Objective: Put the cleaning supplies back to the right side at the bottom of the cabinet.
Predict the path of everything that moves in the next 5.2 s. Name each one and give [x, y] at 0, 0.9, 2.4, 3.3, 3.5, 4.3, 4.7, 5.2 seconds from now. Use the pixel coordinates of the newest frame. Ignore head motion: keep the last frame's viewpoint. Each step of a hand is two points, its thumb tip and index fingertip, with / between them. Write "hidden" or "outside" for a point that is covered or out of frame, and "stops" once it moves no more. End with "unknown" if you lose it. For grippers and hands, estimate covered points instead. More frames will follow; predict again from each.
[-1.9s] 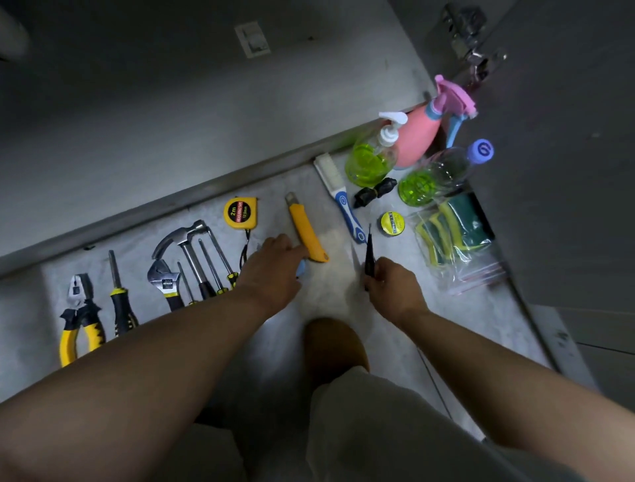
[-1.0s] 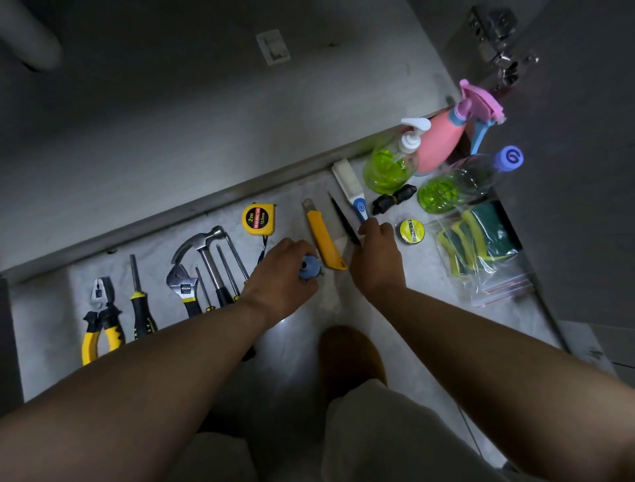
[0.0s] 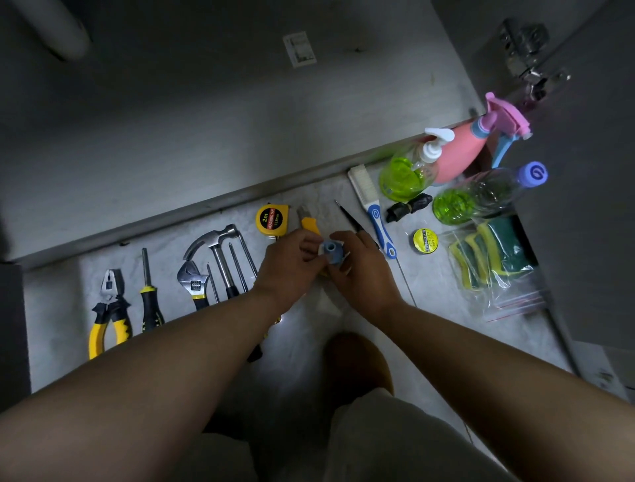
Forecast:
black voltage tester pen: [352, 221] [344, 245] [288, 298] [287, 292] [287, 292] [287, 292] [287, 292] [295, 292]
blue plastic fitting: [332, 251] [396, 266] [332, 203] [332, 197] [341, 184] stops
white plastic fitting: hidden hidden [353, 239] [352, 215] stops
yellow utility knife: [311, 227] [311, 227] [311, 227] [311, 227] [311, 227] [310, 240] [345, 250] [344, 258]
yellow tape measure: [272, 220] [272, 220] [272, 220] [277, 214] [277, 215] [273, 213] [274, 207] [274, 207]
left hand: [330, 255]/[324, 241] [337, 255]/[349, 246] [266, 308]/[297, 288] [265, 253]/[289, 214] [263, 259]/[288, 214] [257, 259]/[285, 222] [282, 261]/[307, 236] [278, 277]/[302, 249]
right hand: [325, 260]/[330, 241] [385, 272]/[393, 256] [357, 243]/[363, 241] [337, 189]/[340, 189] [354, 180]/[351, 172] [312, 259]/[325, 230] [351, 276]/[364, 257] [336, 285]/[344, 255]

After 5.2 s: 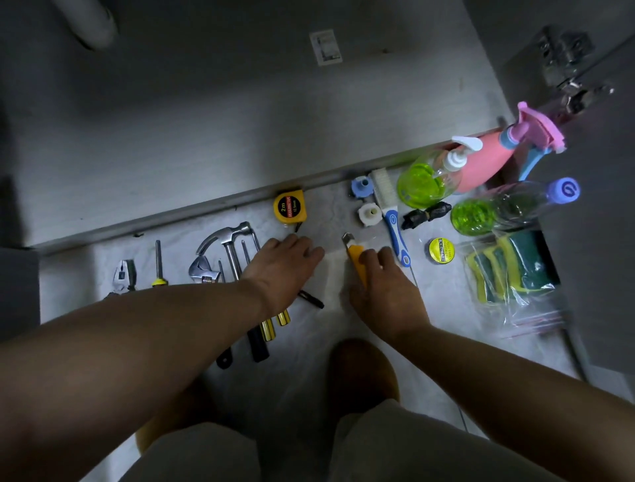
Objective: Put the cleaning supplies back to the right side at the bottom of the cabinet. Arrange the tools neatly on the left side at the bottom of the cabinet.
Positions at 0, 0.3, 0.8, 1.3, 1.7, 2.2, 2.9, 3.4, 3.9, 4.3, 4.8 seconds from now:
black voltage tester pen: [306, 295] [297, 305] [298, 298] [303, 301] [304, 292] [326, 267] [359, 261] stops
yellow utility knife: [358, 263] [361, 259] [350, 263] [338, 267] [329, 271] [307, 286] stops
hex key set in orange holder: [306, 266] [305, 267] [312, 242] [321, 205] stops
claw hammer: [238, 276] [238, 276] [238, 276] [238, 276] [238, 276] [238, 276] [238, 276] [238, 276] [210, 302] [232, 306] [153, 317]
yellow-handled pliers: [123, 285] [123, 285] [123, 285] [123, 285] [123, 285] [123, 285] [123, 285] [121, 296] [152, 300] [217, 290] [214, 276]
adjustable wrench: [205, 275] [205, 275] [205, 275] [205, 275] [205, 275] [205, 275] [205, 275] [205, 275] [205, 275] [257, 299] [267, 294]
screwdriver with thick black and yellow grip: [160, 280] [160, 280] [160, 280] [160, 280] [160, 280] [160, 280] [160, 280] [159, 289] [178, 291] [237, 285] [219, 287]
long yellow-handled screwdriver: [267, 328] [267, 328] [267, 328] [267, 328] [267, 328] [267, 328] [267, 328] [267, 328] [213, 281] [149, 357] [149, 357]
left hand: [290, 278]/[315, 252] [295, 293]/[305, 276] [278, 281]/[290, 280] [280, 281]/[305, 275] [285, 280]/[294, 281] [294, 268]/[308, 253] [108, 314]/[113, 303] [162, 324]/[129, 290] [187, 315]/[171, 290] [252, 307]/[237, 277] [187, 299]/[199, 292]
right hand: [348, 290]/[358, 261] [313, 275]/[308, 252] [329, 243]/[326, 240] [340, 238]/[344, 216] [326, 290]/[339, 268] [331, 272]/[333, 272] [319, 271]/[324, 258] [242, 347]/[242, 322] [243, 303]/[249, 296] [255, 298]/[272, 306] [187, 315]/[197, 312]

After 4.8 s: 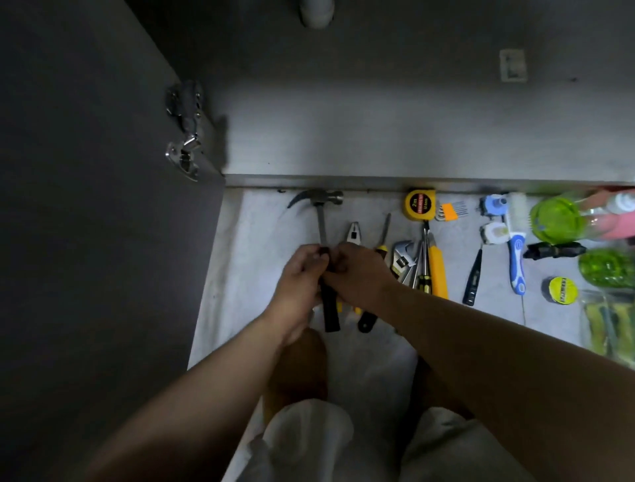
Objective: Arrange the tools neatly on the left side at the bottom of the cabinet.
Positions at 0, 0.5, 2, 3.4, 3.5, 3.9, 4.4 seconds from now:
yellow utility knife: [437, 267] [437, 267] [437, 267] [437, 267] [443, 269] [453, 274] [452, 283]
claw hammer: [324, 258] [253, 245] stops
yellow-handled pliers: [352, 244] [351, 258] [280, 240] stops
adjustable wrench: [394, 275] [394, 275] [386, 277] [310, 246] stops
screwdriver with thick black and yellow grip: [382, 250] [382, 250] [382, 250] [382, 250] [382, 250] [396, 262] [374, 257]
long yellow-handled screwdriver: [426, 270] [426, 270] [426, 270] [426, 270] [426, 270] [426, 270] [404, 267]
left hand: [325, 256]/[333, 253] [247, 245]/[255, 239] [300, 266]/[269, 259] [316, 273]/[321, 252] [337, 277]/[343, 248] [388, 302]/[394, 270] [373, 297]/[371, 263]
right hand: [321, 269]/[332, 269] [344, 302]/[342, 264] [377, 278]/[389, 292] [434, 294]/[449, 277] [435, 295]/[452, 278] [428, 300]/[436, 291] [395, 293]/[409, 298]

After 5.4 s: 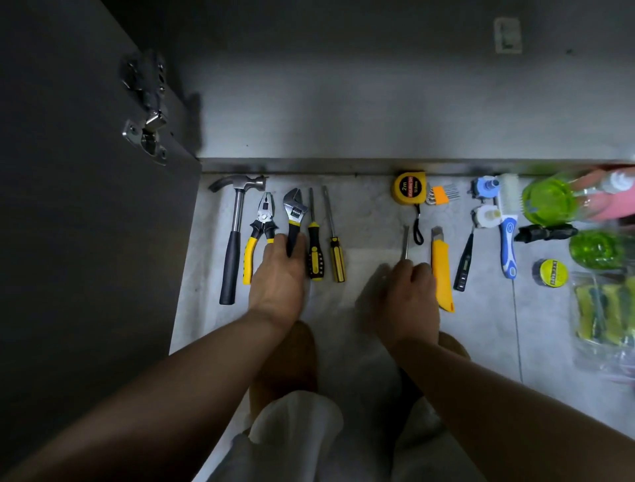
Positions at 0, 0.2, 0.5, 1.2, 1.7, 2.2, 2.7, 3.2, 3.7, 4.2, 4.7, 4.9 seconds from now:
yellow utility knife: [442, 271] [442, 271] [442, 271] [442, 271] [442, 271] [442, 271] [443, 263] [392, 245] [399, 246] [405, 250] stops
long yellow-handled screwdriver: [405, 250] [405, 274] [382, 254] [350, 242] [350, 242] [342, 234] [343, 228] [344, 231] stops
small yellow-handled screwdriver: [417, 273] [417, 273] [417, 273] [404, 251] [376, 251] [366, 243] [366, 244] [367, 243] stops
left hand: [300, 264]/[305, 236] [293, 256]/[297, 228] [325, 260]/[326, 230] [311, 278]/[333, 241] [341, 293]/[350, 248] [340, 277]/[347, 247] [341, 287]/[362, 247] [339, 281]/[368, 247] [356, 278]/[370, 245] [361, 271]/[363, 235] [223, 278]/[221, 263] [233, 277]/[222, 256]
right hand: [388, 282]/[397, 274] [396, 292]/[409, 289] [370, 272]/[384, 270] [376, 278]/[393, 263] [369, 275]/[374, 255] [364, 265]/[374, 257] [427, 285]/[454, 266] [381, 264]/[401, 247] [391, 265]/[408, 244] [393, 264]/[410, 240] [330, 282]/[332, 253] [316, 289]/[315, 270]

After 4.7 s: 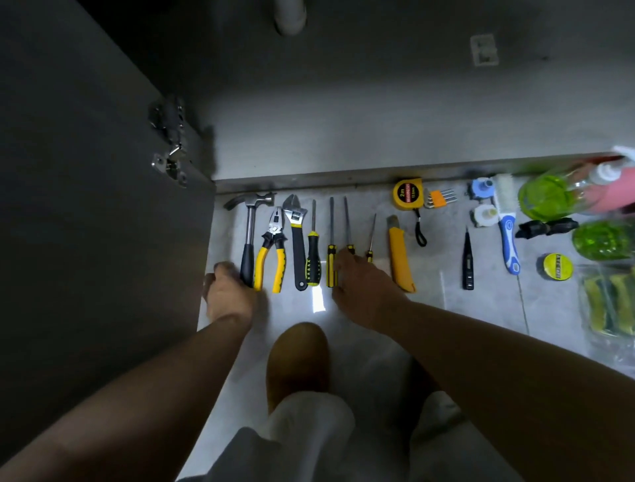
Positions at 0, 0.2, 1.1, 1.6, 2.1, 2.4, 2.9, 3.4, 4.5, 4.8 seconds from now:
claw hammer: [248, 249] [248, 249] [288, 264] [384, 252] [380, 259] [399, 250] outside outside [235, 90] [220, 102]
yellow-handled pliers: [274, 241] [274, 241] [274, 241] [275, 240] [270, 239] [302, 215] outside outside [326, 62] [313, 74]
left hand: [240, 287]/[237, 274] [248, 286]/[238, 267] [289, 315]/[296, 285] [286, 249]/[275, 237] [294, 250]/[267, 248] [317, 240]/[308, 239] outside unknown
right hand: [336, 284]/[337, 258] [324, 291]/[322, 274] [297, 272]/[307, 265] [378, 252]/[373, 256] [377, 255]/[370, 262] [397, 248]/[390, 254] outside unknown

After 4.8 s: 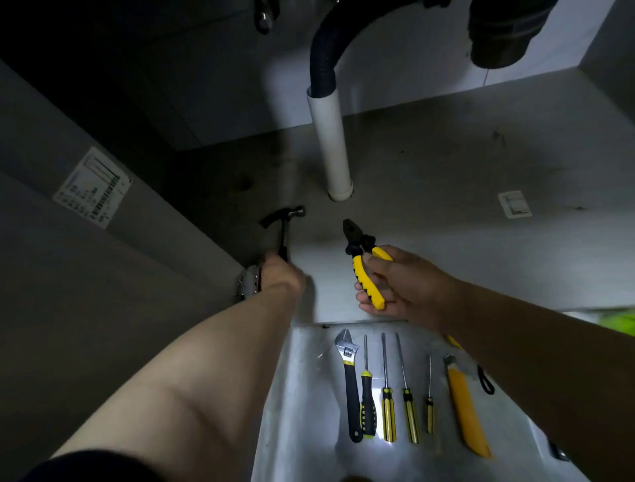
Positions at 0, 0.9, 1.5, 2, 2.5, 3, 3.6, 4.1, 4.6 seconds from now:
yellow-handled pliers: [361, 249] [357, 267] [308, 248] [306, 247] stops
adjustable wrench: [351, 384] [351, 384] [351, 384] [351, 384] [350, 381] [350, 388] [386, 369] [382, 303] [341, 258]
screwdriver with thick black and yellow grip: [367, 384] [367, 384] [367, 384] [367, 384] [367, 384] [367, 384] [367, 384] [364, 380] [334, 375]
left hand: [289, 269]/[282, 262] [379, 284]/[365, 270] [319, 267]/[298, 250] [320, 269]/[299, 253] [349, 391]/[342, 385] [350, 400]/[353, 404] [382, 373]/[393, 380] [372, 401]/[360, 391] [340, 399]/[348, 380]
right hand: [361, 253]/[356, 262] [375, 306]/[356, 279] [367, 290]/[362, 280] [376, 305]/[369, 305] [421, 367]/[410, 365] [417, 386]/[407, 385] [392, 395]/[407, 405] [388, 329]/[391, 334] [345, 276]/[345, 278]

